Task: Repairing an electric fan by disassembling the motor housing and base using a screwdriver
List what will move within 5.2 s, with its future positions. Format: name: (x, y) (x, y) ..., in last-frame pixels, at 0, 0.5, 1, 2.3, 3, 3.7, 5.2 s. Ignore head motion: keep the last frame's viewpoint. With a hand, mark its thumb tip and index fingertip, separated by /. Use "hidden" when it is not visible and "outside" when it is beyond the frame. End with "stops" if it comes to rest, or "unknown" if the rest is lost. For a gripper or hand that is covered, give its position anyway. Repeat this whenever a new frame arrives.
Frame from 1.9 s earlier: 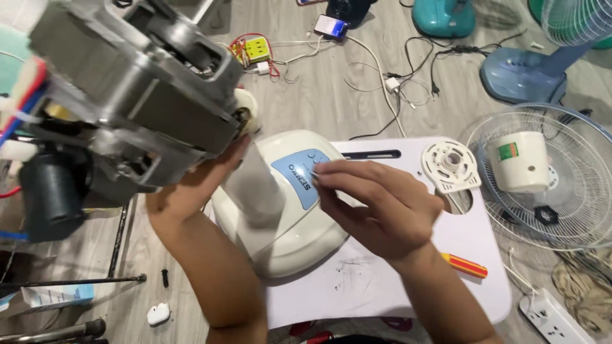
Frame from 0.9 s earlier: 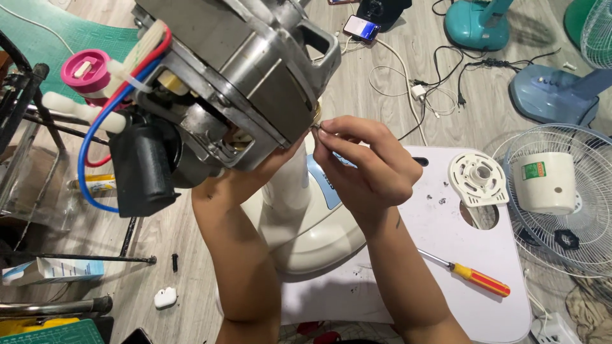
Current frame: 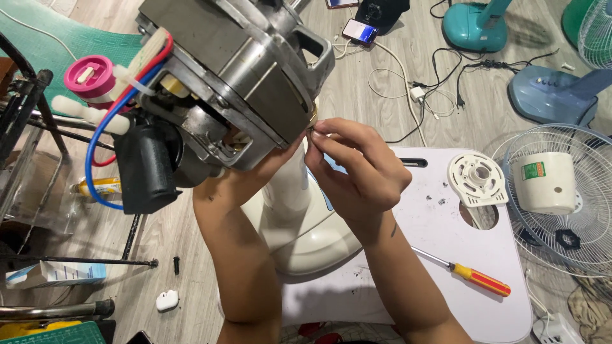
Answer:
white fan with exposed metal motor: (234, 86) (224, 87) (223, 86) (251, 79) (258, 75) (271, 73) (250, 76)
red and yellow screwdriver: (455, 269) (455, 269) (455, 269) (442, 242) (422, 223) (443, 239) (442, 235)
left hand: (269, 125)/(301, 118) (288, 124)/(297, 117) (298, 128)/(286, 109) (296, 128)/(298, 96) (231, 109)/(287, 95) (240, 110)/(287, 90) (242, 102)/(287, 86)
right hand: (311, 141)/(315, 139) (314, 141)/(313, 133) (324, 142)/(318, 134) (462, 279)/(451, 246) (438, 256)/(430, 224) (471, 275)/(470, 247) (490, 318)/(560, 324)

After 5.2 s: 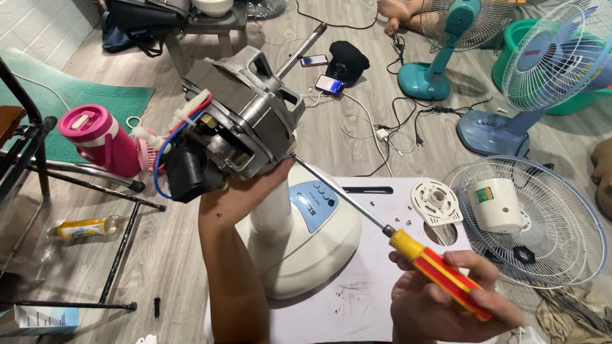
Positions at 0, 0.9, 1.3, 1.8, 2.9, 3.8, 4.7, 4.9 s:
white fan with exposed metal motor: (239, 119) (216, 121) (216, 122) (222, 122) (218, 119) (228, 125) (242, 125) (242, 121)
red and yellow screwdriver: (389, 231) (350, 260) (329, 265) (346, 254) (353, 252) (368, 242) (383, 217) (389, 210)
left hand: (232, 139)/(269, 127) (253, 171)/(266, 163) (244, 178)/(251, 168) (259, 161)/(257, 147) (275, 168)/(253, 149) (278, 172)/(265, 154) (222, 159)/(254, 135) (231, 155)/(253, 135)
right hand: (429, 294)/(479, 292) (382, 317)/(390, 315) (356, 332)/(361, 322) (371, 324)/(419, 293) (378, 309)/(408, 299) (401, 304)/(432, 295) (422, 253)/(410, 226) (429, 251)/(417, 210)

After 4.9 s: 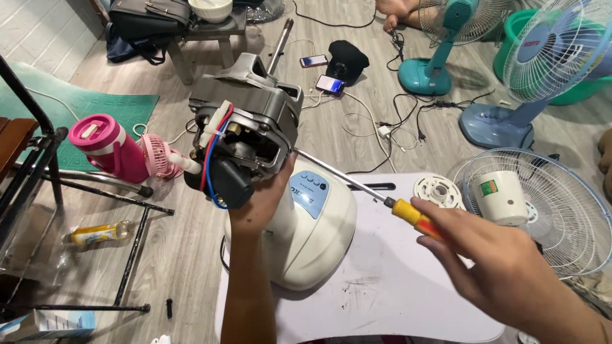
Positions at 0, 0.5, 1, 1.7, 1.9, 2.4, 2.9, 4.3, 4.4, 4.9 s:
left hand: (235, 156)/(256, 135) (236, 151)/(257, 134) (241, 151)/(262, 133) (237, 153)/(267, 134) (239, 153)/(265, 133) (241, 152)/(266, 133) (240, 155)/(266, 140) (245, 153)/(274, 140) (241, 150)/(276, 139) (242, 153)/(276, 144)
right hand: (430, 241)/(417, 201) (425, 228)/(422, 199) (425, 222)/(423, 194) (423, 218)/(403, 216) (420, 233)/(411, 201) (410, 231)/(409, 196) (412, 219)/(402, 221) (411, 226)/(400, 206) (420, 216)/(399, 209) (412, 225)/(403, 212)

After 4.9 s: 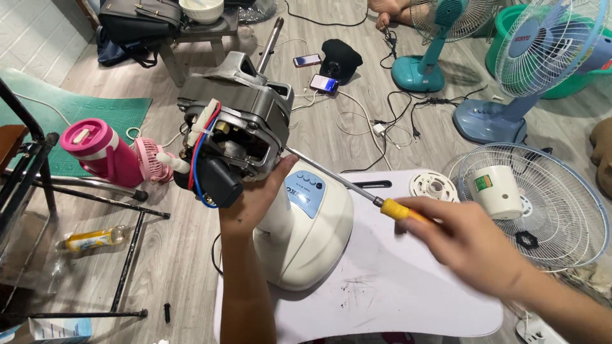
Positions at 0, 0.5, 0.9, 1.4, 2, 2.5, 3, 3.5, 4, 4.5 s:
white fan with exposed metal motor: (235, 120) (236, 119) (236, 120) (242, 118) (242, 117) (242, 115) (237, 117) (236, 123) (233, 128) (226, 132)
red and yellow screwdriver: (378, 202) (378, 206) (378, 206) (379, 206) (380, 203) (380, 203) (379, 202) (374, 204) (365, 216) (365, 210)
left hand: (233, 153)/(268, 142) (229, 156)/(272, 148) (231, 149)/(258, 135) (240, 151)/(267, 138) (235, 151)/(267, 138) (237, 160)/(282, 157) (229, 154)/(272, 146) (233, 158)/(259, 143) (283, 183)/(253, 163) (279, 185)/(244, 167)
right hand: (406, 221)/(396, 209) (401, 230)/(401, 198) (401, 250)/(400, 207) (397, 239)/(391, 197) (403, 232)/(391, 201) (404, 223)/(401, 211) (407, 222)/(404, 194) (389, 248)/(389, 206) (400, 246)/(396, 231) (390, 231)/(376, 206)

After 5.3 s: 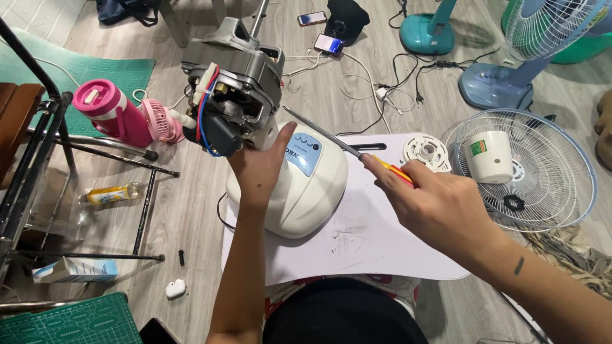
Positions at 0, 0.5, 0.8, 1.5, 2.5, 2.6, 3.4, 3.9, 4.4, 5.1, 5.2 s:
left hand: (290, 126)/(246, 108) (292, 119)/(248, 107) (291, 119)/(246, 106) (290, 118)/(246, 105) (295, 117)/(254, 103) (296, 117)/(248, 102) (299, 117)/(242, 100) (294, 107)/(245, 98) (291, 108)/(250, 100) (284, 115)/(262, 106) (284, 115)/(260, 107)
right hand: (387, 180)/(368, 150) (386, 176)/(368, 146) (389, 178)/(366, 150) (390, 184)/(362, 156) (389, 180)/(366, 156) (391, 177)/(365, 158) (377, 175)/(356, 152) (375, 177)/(360, 156) (389, 163)/(376, 149) (376, 184)/(370, 158) (372, 181)/(366, 157)

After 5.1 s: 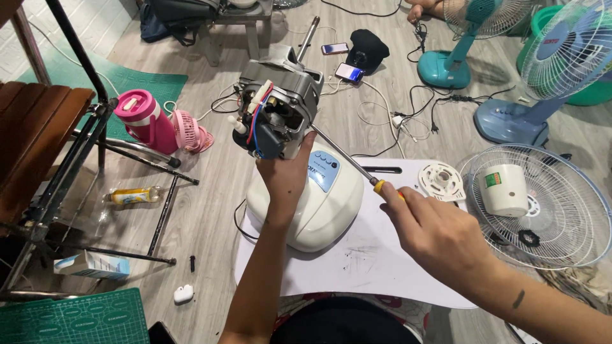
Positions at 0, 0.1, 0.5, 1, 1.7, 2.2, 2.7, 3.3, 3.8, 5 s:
red and yellow screwdriver: (373, 181) (373, 178) (381, 169) (373, 177) (383, 170) (380, 173) (375, 176) stops
left hand: (311, 133)/(291, 124) (310, 133)/(289, 124) (308, 134)/(289, 126) (315, 128)/(285, 122) (310, 136)/(285, 123) (310, 137)/(283, 123) (309, 136)/(279, 123) (312, 130)/(277, 121) stops
right hand: (395, 202)/(391, 177) (391, 199)/(387, 176) (400, 193)/(402, 170) (383, 202)/(379, 181) (401, 195)/(398, 165) (403, 177)/(384, 177) (390, 192)/(391, 170) (393, 194)/(382, 187) (386, 199)/(381, 173) (395, 200)/(387, 190)

